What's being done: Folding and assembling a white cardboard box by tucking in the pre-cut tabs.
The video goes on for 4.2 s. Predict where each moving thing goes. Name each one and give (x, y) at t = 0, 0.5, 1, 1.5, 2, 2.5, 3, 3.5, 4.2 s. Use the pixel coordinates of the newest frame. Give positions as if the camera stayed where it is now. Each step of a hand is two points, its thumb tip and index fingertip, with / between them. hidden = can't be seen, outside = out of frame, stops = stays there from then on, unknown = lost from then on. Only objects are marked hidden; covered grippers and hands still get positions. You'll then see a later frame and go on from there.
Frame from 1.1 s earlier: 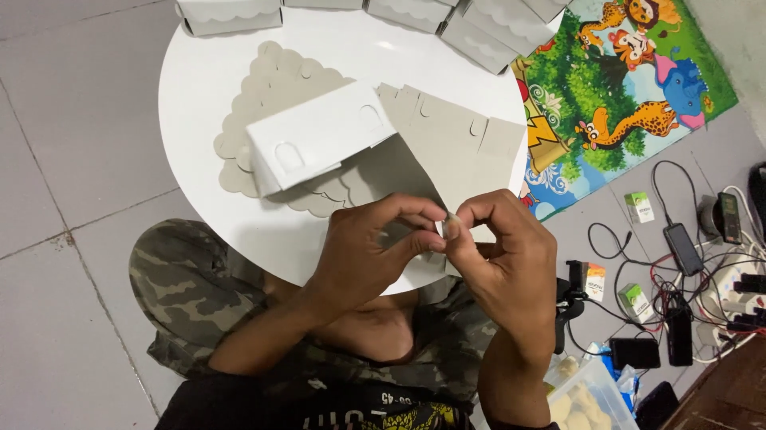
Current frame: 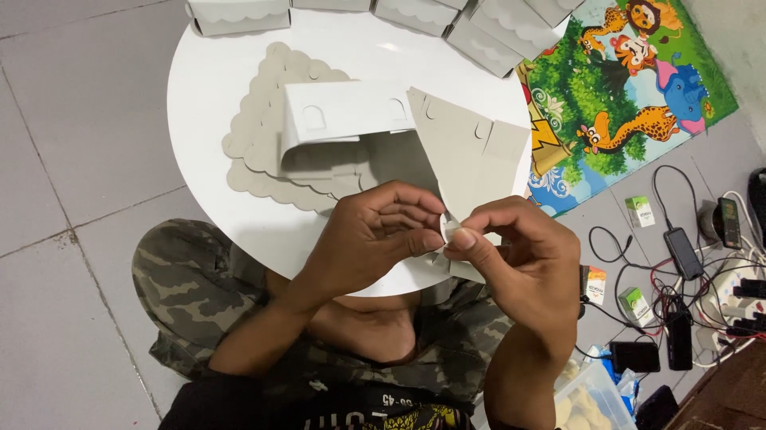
white cardboard box with scalloped lid: (365, 149) (360, 166) (358, 204) (398, 192) (390, 184) (379, 185) (387, 165) (401, 156) (403, 156)
left hand: (439, 239)/(438, 207) (437, 245)/(433, 227) (429, 258)/(409, 244) (359, 193)/(342, 117) (318, 165)/(327, 126) (320, 160)/(349, 127) (355, 187)/(349, 125) (346, 173)/(362, 140) (381, 197)/(375, 138)
right hand: (459, 232)/(463, 229) (431, 276)/(447, 227) (450, 259)/(439, 202) (451, 122)/(399, 58) (422, 178)/(438, 148) (437, 203)/(414, 148) (422, 222)/(426, 145) (427, 198)/(434, 161) (420, 203)/(406, 185)

